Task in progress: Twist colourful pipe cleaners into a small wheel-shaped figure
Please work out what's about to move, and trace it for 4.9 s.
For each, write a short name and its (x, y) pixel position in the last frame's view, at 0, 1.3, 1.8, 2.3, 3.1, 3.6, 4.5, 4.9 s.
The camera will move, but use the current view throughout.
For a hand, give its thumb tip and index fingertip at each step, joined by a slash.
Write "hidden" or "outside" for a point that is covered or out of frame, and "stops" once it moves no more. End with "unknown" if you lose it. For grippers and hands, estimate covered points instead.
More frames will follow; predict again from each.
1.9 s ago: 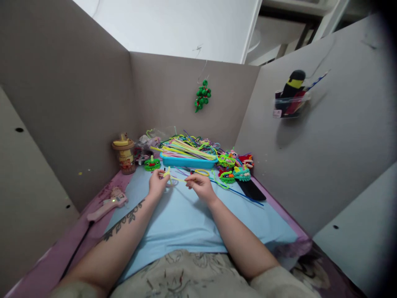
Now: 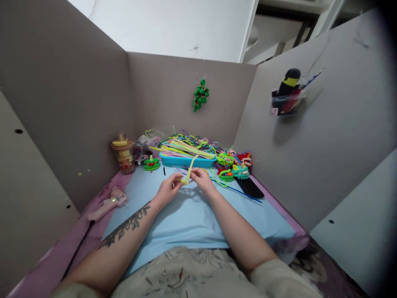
yellow and lilac pipe cleaner wheel: (185, 181) (183, 187) (183, 187) (183, 189) (182, 186) (185, 173) (178, 175) (179, 175)
left hand: (182, 184)/(184, 178) (182, 183)/(179, 184) (181, 180)/(181, 180) (183, 183)/(182, 186) (180, 178)/(182, 179) (183, 180)/(179, 173) (179, 177)/(174, 172) (179, 177)/(174, 173)
right hand: (190, 173)/(190, 173) (187, 177)/(185, 180) (187, 177)/(185, 180) (186, 179)/(183, 182) (187, 178)/(188, 180) (192, 173)/(194, 174) (183, 180)/(183, 175) (185, 178)/(186, 174)

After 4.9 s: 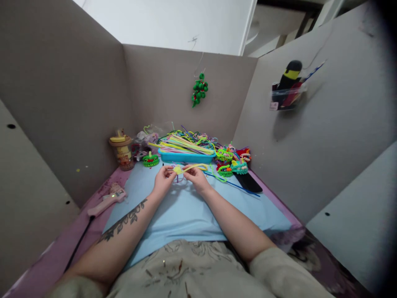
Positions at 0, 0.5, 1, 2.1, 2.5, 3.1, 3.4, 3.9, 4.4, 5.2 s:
right hand: (184, 174)/(184, 170) (187, 171)/(188, 170) (184, 173)/(185, 172) (183, 173)/(183, 174) (194, 167)/(195, 166) (190, 169)/(190, 171) (189, 169)/(190, 171) (185, 177)/(186, 177) (185, 177)/(188, 173) (178, 194)/(179, 191)

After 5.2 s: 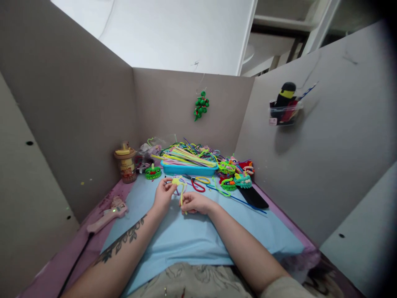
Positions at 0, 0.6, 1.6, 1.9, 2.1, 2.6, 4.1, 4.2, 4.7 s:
yellow and lilac pipe cleaner wheel: (176, 182) (181, 185) (183, 187) (183, 188) (183, 188) (175, 183) (183, 189) (184, 190) (184, 193)
left hand: (178, 184)/(172, 181) (183, 188)/(177, 183) (185, 190)/(179, 185) (186, 191)/(180, 186) (185, 190)/(179, 185) (179, 184)/(172, 182) (186, 191)/(181, 186) (187, 193)/(182, 186) (187, 198)/(184, 190)
right hand: (181, 210)/(182, 206) (187, 187)/(190, 189) (186, 189)/(187, 190) (187, 189)/(188, 193) (187, 188)/(187, 191) (181, 198)/(179, 194) (188, 186)/(189, 189) (188, 186)/(190, 188) (185, 190)/(187, 190)

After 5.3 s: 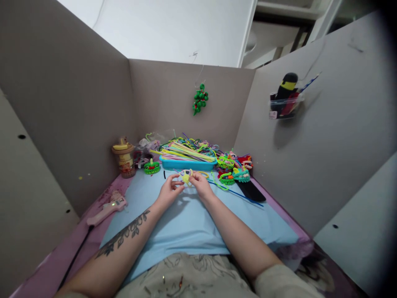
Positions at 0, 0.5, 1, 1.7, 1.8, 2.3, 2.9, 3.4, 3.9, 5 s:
right hand: (189, 176)/(189, 180) (185, 178)/(186, 184) (193, 177)/(193, 174) (191, 179)/(190, 181) (191, 178)/(190, 181) (193, 176)/(191, 178) (193, 175)/(192, 177) (190, 178)/(190, 178) (191, 178)/(192, 177) (182, 186)/(184, 183)

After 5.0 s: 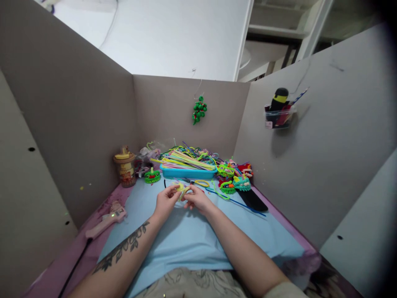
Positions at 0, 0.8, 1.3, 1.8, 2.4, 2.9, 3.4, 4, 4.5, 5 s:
left hand: (182, 192)/(180, 187) (179, 190)/(177, 185) (179, 189)/(176, 185) (183, 191)/(176, 186) (184, 193)/(177, 188) (183, 192)/(178, 189) (184, 193)/(179, 189) (183, 184)/(179, 185) unknown
right hand: (183, 196)/(185, 192) (183, 199)/(184, 194) (180, 207)/(178, 203) (186, 192)/(186, 194) (186, 193)/(185, 196) (186, 191)/(186, 193) (186, 192)/(188, 195) (190, 187)/(191, 191) (188, 189)/(189, 193) (188, 190)/(188, 193)

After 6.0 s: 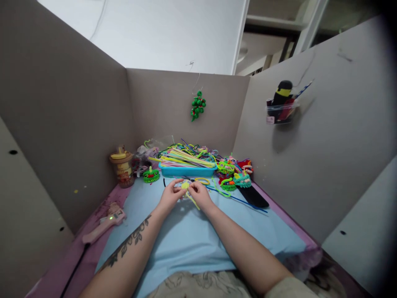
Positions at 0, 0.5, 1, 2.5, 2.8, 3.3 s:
right hand: (189, 188)/(190, 192) (184, 195)/(181, 188) (196, 180)/(195, 181) (191, 186)/(192, 188) (190, 187)/(191, 189) (196, 181)/(197, 183)

